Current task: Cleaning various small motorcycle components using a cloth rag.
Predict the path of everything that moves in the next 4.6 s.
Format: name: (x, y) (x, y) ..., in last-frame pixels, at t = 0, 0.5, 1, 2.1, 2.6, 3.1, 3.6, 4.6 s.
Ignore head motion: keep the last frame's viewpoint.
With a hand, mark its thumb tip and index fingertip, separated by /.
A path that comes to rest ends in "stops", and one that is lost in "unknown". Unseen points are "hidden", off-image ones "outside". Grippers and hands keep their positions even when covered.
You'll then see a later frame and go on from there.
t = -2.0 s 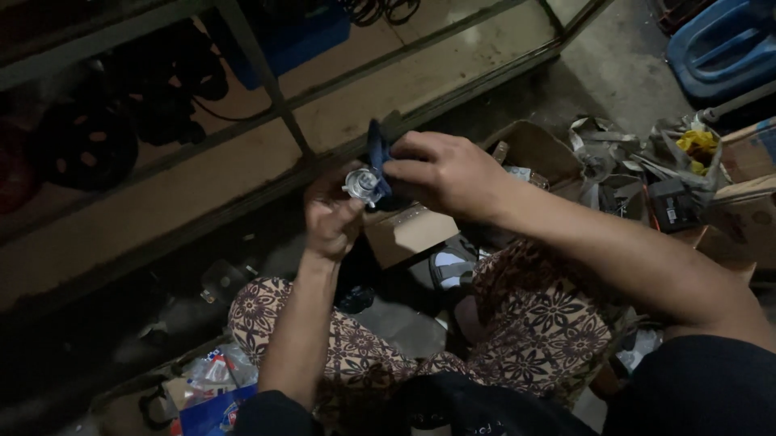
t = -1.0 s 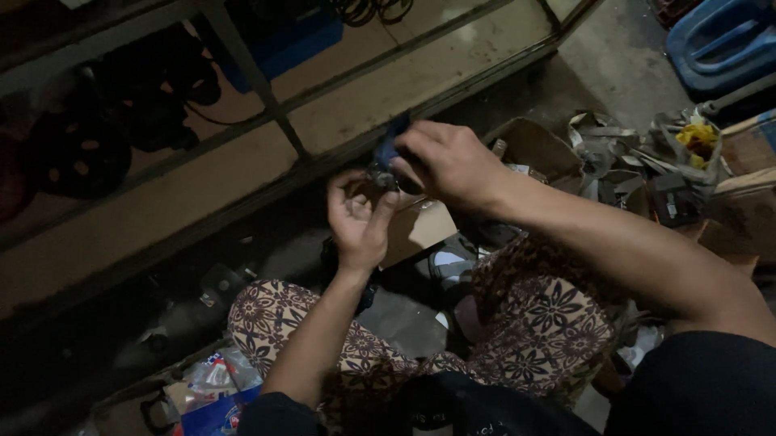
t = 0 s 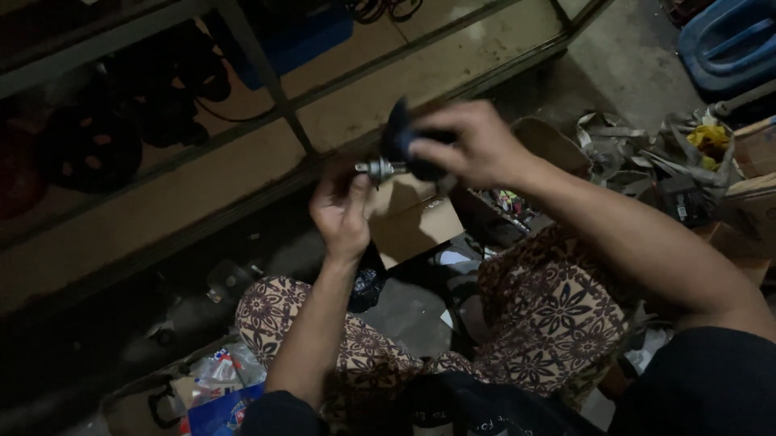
blue cloth rag: (410, 143) (417, 190) (416, 179) (396, 174) (406, 202) (385, 140) (410, 168) (396, 201)
headlight bulb with metal base: (380, 170) (397, 191) (360, 172) (355, 159) (337, 147) (365, 169) (320, 141) (365, 143)
left hand: (360, 178)/(357, 164) (387, 193)/(374, 169) (347, 180)/(342, 159) (356, 176)/(342, 161) (330, 168)/(321, 165) (361, 181)/(360, 176) (329, 160)/(323, 144) (356, 166)/(380, 155)
right hand: (416, 155)/(413, 138) (414, 172)/(406, 161) (435, 109)/(422, 123) (396, 146)/(386, 148) (397, 156)/(391, 167) (396, 170)/(386, 142) (416, 136)/(418, 122) (380, 157)/(372, 131)

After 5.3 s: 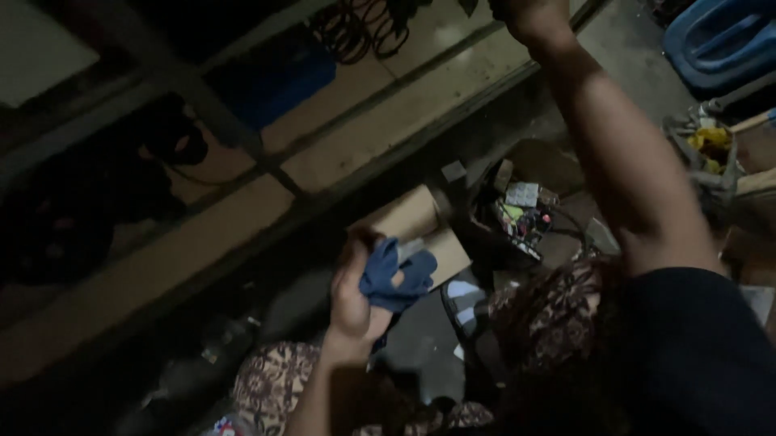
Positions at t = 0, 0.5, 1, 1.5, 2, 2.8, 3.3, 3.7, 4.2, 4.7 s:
blue cloth rag: (395, 274) (390, 299) (390, 299) (388, 303) (384, 302) (387, 291) (408, 294) (417, 288) (375, 325) (362, 290)
metal starter pinion gear: hidden hidden hidden hidden hidden (610, 295) (627, 309) (572, 219) (368, 278) (337, 248)
left hand: (353, 246)/(378, 240) (355, 277)/(370, 261) (352, 271)/(374, 264) (364, 284)/(379, 267) (337, 270)/(369, 263) (363, 276)/(368, 249) (369, 261)/(391, 250) (398, 257)/(401, 246) (359, 291)/(371, 253) (328, 260)/(338, 236)

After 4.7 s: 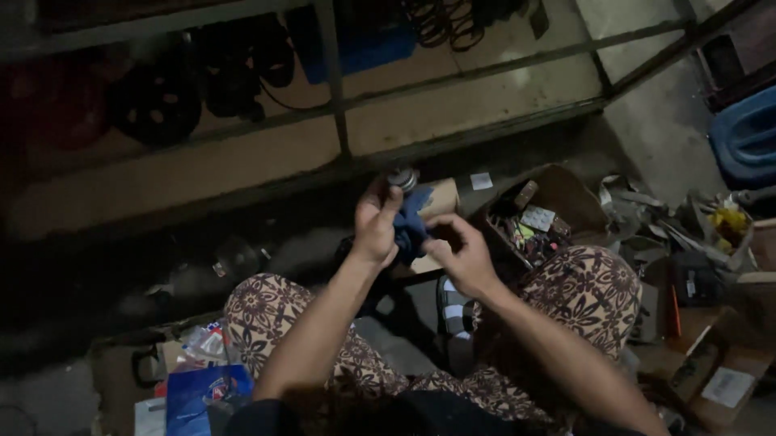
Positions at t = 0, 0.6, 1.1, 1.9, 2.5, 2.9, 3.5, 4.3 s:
blue cloth rag: (411, 222) (474, 195) (444, 231) (428, 232) (439, 215) (450, 219) (405, 230) (405, 190)
metal starter pinion gear: (401, 180) (391, 191) (396, 243) (398, 240) (408, 220) (410, 222) (383, 217) (389, 198)
left hand: (393, 186)/(403, 172) (389, 199)/(385, 180) (406, 256)/(393, 226) (416, 262)/(399, 227) (431, 244)/(412, 200) (422, 248)/(409, 205) (401, 223)/(395, 212) (398, 212)/(390, 192)
right hand: (428, 235)/(428, 226) (517, 202)/(507, 195) (455, 266)/(461, 270) (432, 236)/(431, 223) (442, 211)/(433, 200) (463, 194)/(443, 180) (418, 223)/(409, 197) (429, 202)/(423, 173)

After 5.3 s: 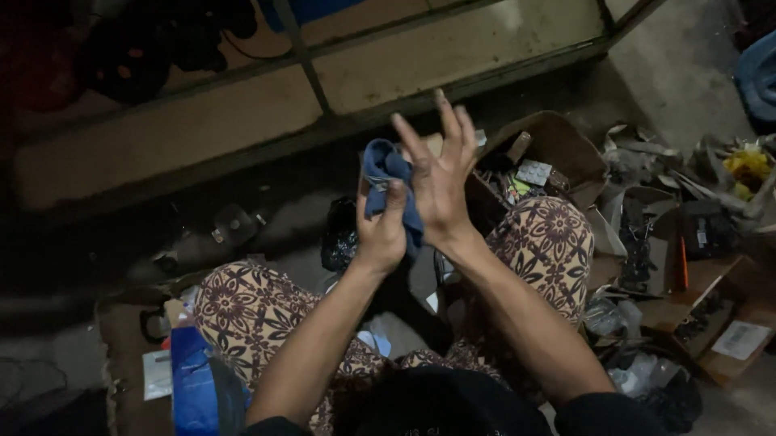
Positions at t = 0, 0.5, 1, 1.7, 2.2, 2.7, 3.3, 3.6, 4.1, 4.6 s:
blue cloth rag: (389, 184) (366, 172) (360, 184) (368, 195) (352, 206) (360, 214) (376, 232) (377, 232) (350, 201) (351, 190)
metal starter pinion gear: (391, 167) (397, 168) (392, 186) (380, 173) (384, 189) (402, 175) (409, 184) (394, 184) (330, 149) (330, 142)
left hand: (389, 186)/(394, 158) (351, 156)/(377, 155) (327, 156)/(373, 162) (347, 156)/(358, 158) (317, 152)/(344, 166) (314, 161)/(345, 160) (371, 181)/(385, 172) (380, 182)/(387, 176) (289, 152)/(353, 153) (299, 155)/(332, 143)
right hand: (415, 166)/(398, 129) (398, 175)/(394, 151) (401, 169)/(398, 150) (390, 176)/(402, 135) (378, 214)/(377, 164) (383, 196)/(388, 154) (397, 209)/(413, 146) (389, 214)/(408, 131) (440, 175)/(419, 131) (361, 244)/(373, 196)

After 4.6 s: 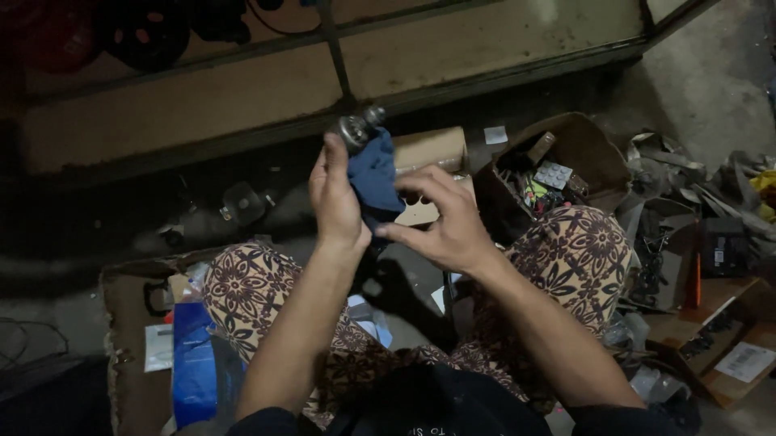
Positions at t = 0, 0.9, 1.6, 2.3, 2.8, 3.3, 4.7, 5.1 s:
blue cloth rag: (375, 179) (469, 150) (451, 166) (443, 206) (431, 191) (444, 204) (429, 191) (433, 181)
metal starter pinion gear: (358, 128) (383, 159) (402, 172) (425, 189) (408, 173) (407, 170) (380, 147) (401, 153)
left hand: (326, 139)/(359, 130) (361, 178)/(380, 142) (408, 194)/(394, 146) (444, 217)/(429, 165) (419, 196)/(409, 150) (400, 193)/(400, 147) (389, 169)/(362, 132) (396, 174)/(387, 143)
right hand: (381, 234)/(397, 187) (505, 152)/(476, 151) (455, 176)/(455, 161) (458, 167)/(447, 174) (440, 197)/(438, 161) (482, 168)/(471, 138) (426, 199)/(432, 174) (456, 162)/(433, 156)

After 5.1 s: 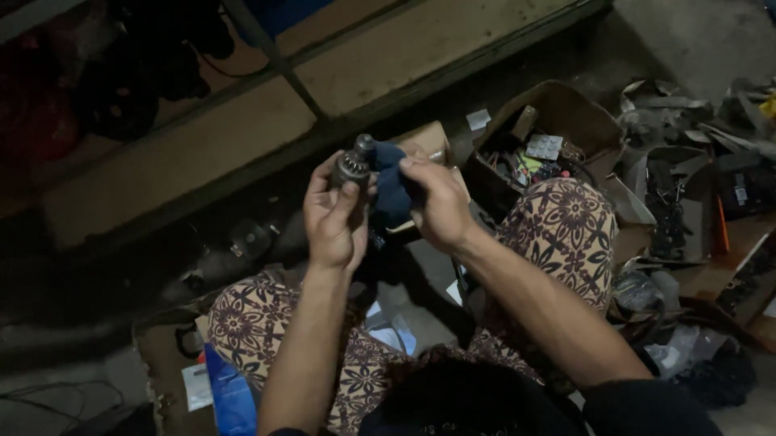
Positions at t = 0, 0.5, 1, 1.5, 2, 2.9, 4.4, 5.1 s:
blue cloth rag: (392, 184) (387, 212) (387, 210) (404, 195) (403, 197) (380, 173) (401, 175) (402, 167)
metal starter pinion gear: (354, 163) (361, 156) (376, 166) (394, 177) (371, 169) (365, 174) (365, 157) (373, 167)
left hand: (353, 185)/(341, 157) (357, 181)/(352, 159) (370, 185)/(365, 160) (375, 195)/(372, 180) (386, 190)/(368, 154) (375, 183)/(338, 148) (368, 181)/(361, 147) (382, 190)/(353, 150)
right hand: (409, 162)/(387, 160) (384, 182)/(373, 150) (387, 199)/(387, 150) (396, 198)/(381, 165) (393, 168)/(395, 162) (382, 197)/(385, 164) (388, 182)/(394, 169) (387, 180)/(392, 157)

